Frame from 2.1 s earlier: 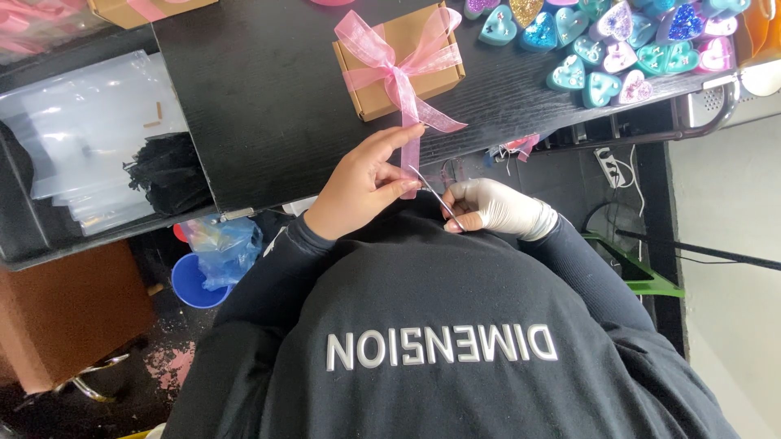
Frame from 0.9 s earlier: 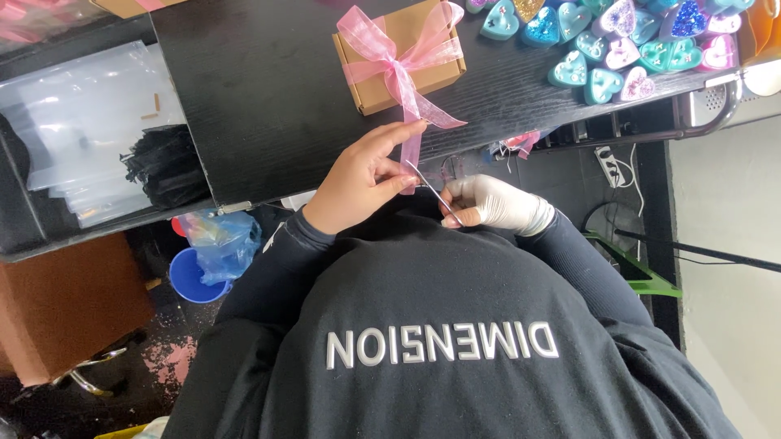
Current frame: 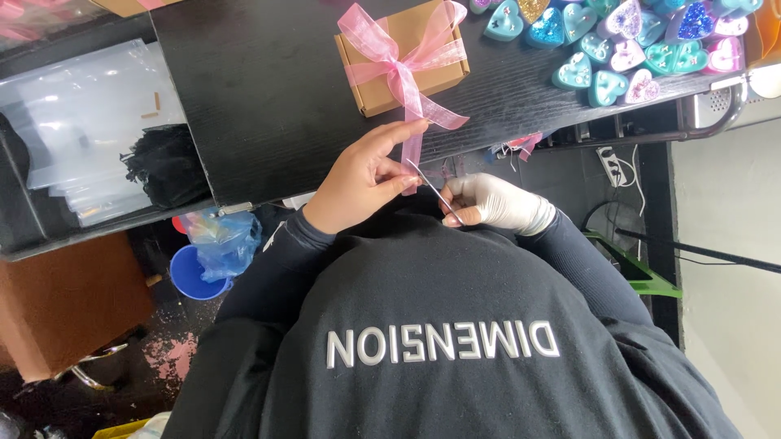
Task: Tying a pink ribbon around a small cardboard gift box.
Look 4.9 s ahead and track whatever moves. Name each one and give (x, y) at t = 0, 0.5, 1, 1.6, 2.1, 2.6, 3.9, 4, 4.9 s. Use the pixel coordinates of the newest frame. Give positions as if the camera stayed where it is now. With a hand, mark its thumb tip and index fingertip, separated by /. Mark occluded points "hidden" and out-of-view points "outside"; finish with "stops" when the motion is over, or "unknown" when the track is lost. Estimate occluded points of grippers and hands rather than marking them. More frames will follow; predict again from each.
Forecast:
right hand: (447, 223)/(443, 215) (447, 223)/(449, 218) (446, 221)/(449, 216) (447, 218)/(459, 217) (456, 224)/(461, 218) (462, 226)/(460, 216) (453, 219)/(455, 214) stops

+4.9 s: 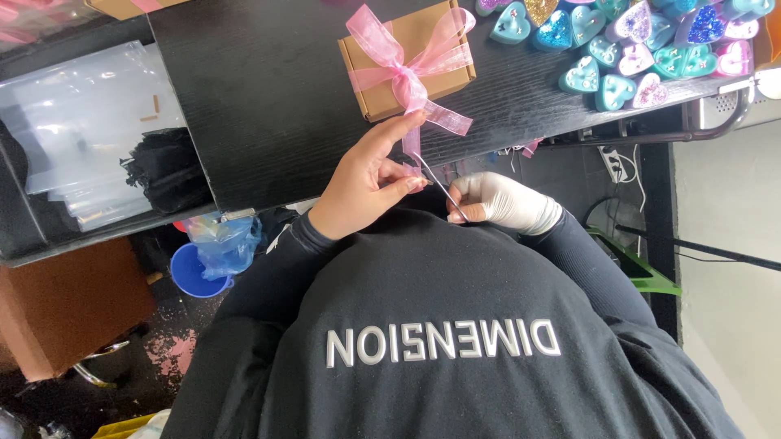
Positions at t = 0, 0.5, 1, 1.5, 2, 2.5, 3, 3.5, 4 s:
small metal scissors: (443, 188) (443, 187) (440, 187) (439, 185) (436, 184) (491, 171) (524, 112) (490, 102) (523, 105)
short pink ribbon piece: hidden hidden hidden hidden hidden (415, 177) (327, 192) hidden hidden
left hand: (415, 182)/(419, 113) (415, 184)/(420, 114) (417, 184)/(422, 116) (417, 187)/(423, 117) (417, 188)/(423, 118) (414, 191)/(423, 124) (307, 151)/(297, 103) (431, 138)/(438, 108) (470, 130)/(473, 127)
right hand: (452, 218)/(452, 215) (453, 216)/(454, 215) (449, 217)/(454, 217) (448, 216)/(453, 214) (445, 215)/(455, 212) (493, 204)/(508, 201) (500, 146)/(519, 115) (480, 137)/(501, 94) (493, 134)/(513, 100)

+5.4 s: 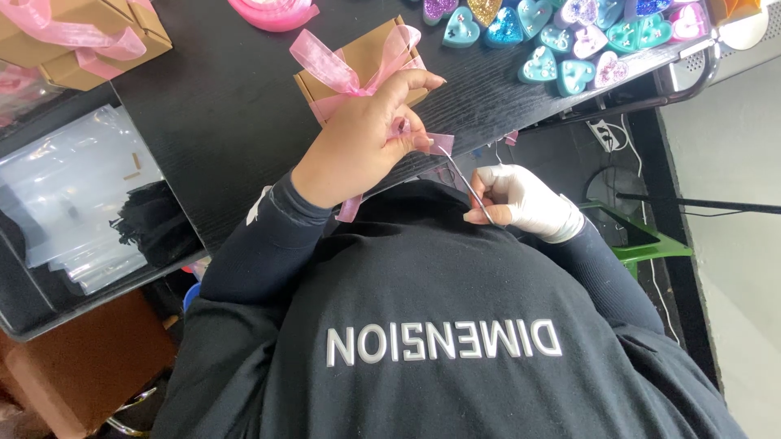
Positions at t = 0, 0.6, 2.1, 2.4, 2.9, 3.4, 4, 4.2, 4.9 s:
small metal scissors: (467, 185) (466, 184) (462, 182) (459, 178) (457, 180) (458, 173) (490, 137) (491, 130) (478, 117)
pink ribbon bow: (365, 94) (364, 96) (361, 98) (361, 98) (359, 99) (357, 99) (362, 94) (359, 83) (356, 77)
left hand: (416, 134)/(436, 83) (419, 136)/(431, 81) (429, 150)/(434, 85) (426, 143)/(429, 84) (428, 151)/(432, 83) (429, 152)/(434, 81) (426, 146)/(410, 134) (433, 150)/(418, 117) (413, 143)/(385, 119)
right hand: (473, 217)/(482, 210) (472, 212)/(483, 208) (468, 209)/(482, 207) (470, 203)/(481, 203) (464, 208)/(478, 205) (468, 199)/(479, 200) (491, 170)/(512, 164) (488, 167)/(510, 160) (485, 146)/(516, 135)

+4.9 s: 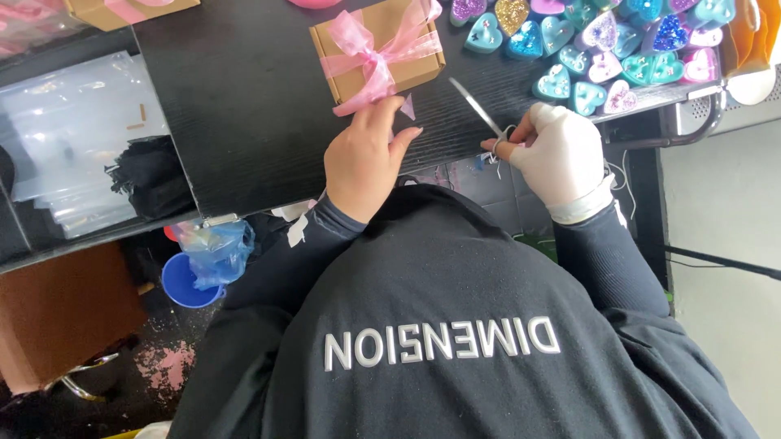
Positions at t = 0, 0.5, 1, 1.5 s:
small metal scissors: (487, 119) (479, 102) (476, 90) (469, 90)
left hand: (420, 133)/(398, 105) (420, 125)/(405, 126) (288, 120)/(301, 146) (244, 123)/(270, 155)
right hand: (488, 149)/(520, 143) (480, 134)/(493, 127) (480, 119)/(494, 108) (435, 180)/(437, 134)

